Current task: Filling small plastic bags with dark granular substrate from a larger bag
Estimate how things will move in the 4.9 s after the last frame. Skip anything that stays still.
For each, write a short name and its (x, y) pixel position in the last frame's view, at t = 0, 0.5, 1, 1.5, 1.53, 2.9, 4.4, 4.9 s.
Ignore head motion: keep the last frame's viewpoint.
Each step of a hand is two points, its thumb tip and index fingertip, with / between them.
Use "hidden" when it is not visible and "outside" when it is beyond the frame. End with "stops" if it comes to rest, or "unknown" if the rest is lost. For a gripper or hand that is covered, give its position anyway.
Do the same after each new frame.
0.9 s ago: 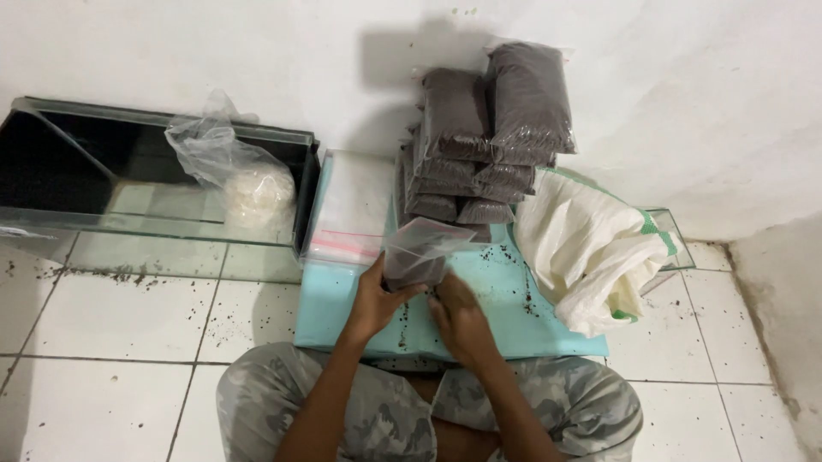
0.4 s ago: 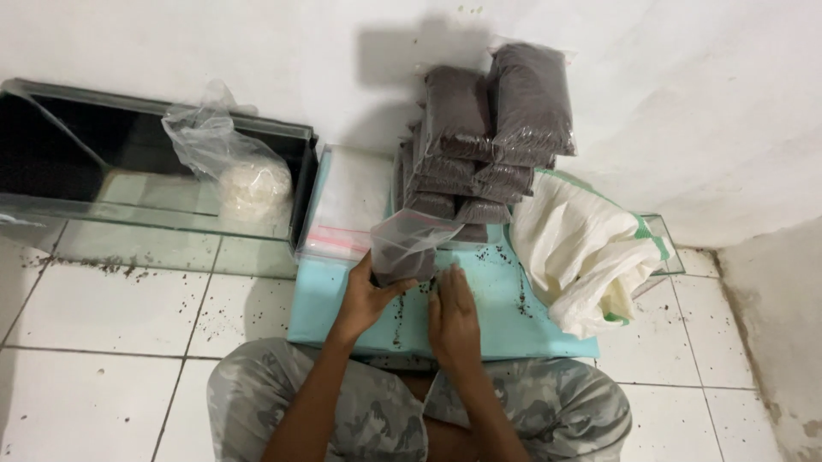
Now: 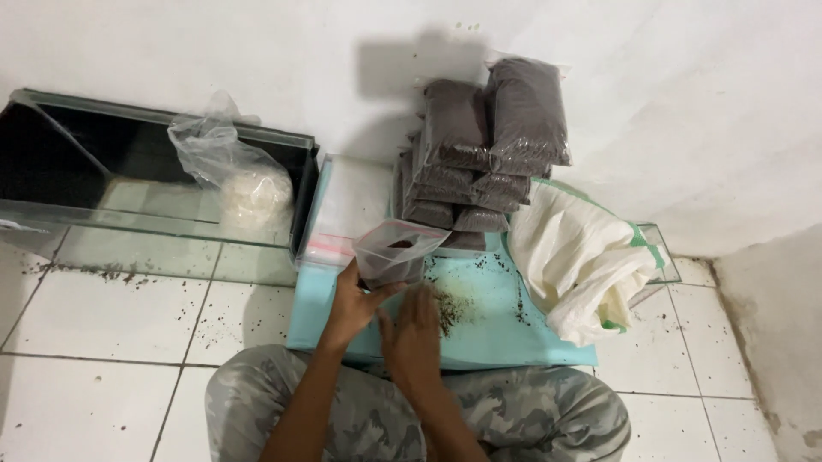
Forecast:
open zip bag of dark granules: (393, 254) (380, 253) (416, 255) (420, 254) (419, 255) (418, 254) (430, 272) (417, 263)
left hand: (403, 284)/(391, 253) (386, 286)/(373, 256) (421, 290)/(408, 258) (423, 288)/(412, 255) (424, 288)/(413, 254) (423, 284)/(412, 248) (433, 303)/(423, 263) (421, 297)/(404, 270)
right hand: (379, 313)/(413, 284) (353, 322)/(365, 302) (398, 298)/(404, 285) (448, 297)/(473, 280) (458, 293)/(489, 279) (446, 303)/(474, 277) (397, 353)/(416, 307) (425, 297)/(450, 270)

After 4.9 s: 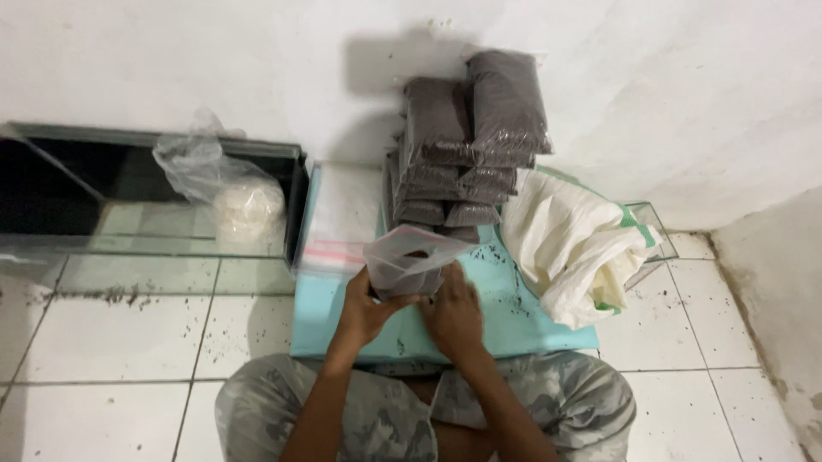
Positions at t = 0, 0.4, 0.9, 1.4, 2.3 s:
open zip bag of dark granules: (408, 264) (408, 262) (403, 259) (417, 264) (426, 271)
white sack with green trim: (573, 246) (573, 246) (573, 246) (565, 229) (577, 230)
left hand: (415, 298)/(396, 272) (417, 290)/(402, 264) (415, 294)/(396, 270) (422, 297)/(407, 267) (430, 309)/(418, 271)
right hand: (421, 297)/(444, 268) (443, 277)/(471, 252) (670, 295)/(674, 304) (607, 229)/(619, 221) (569, 288)/(576, 236)

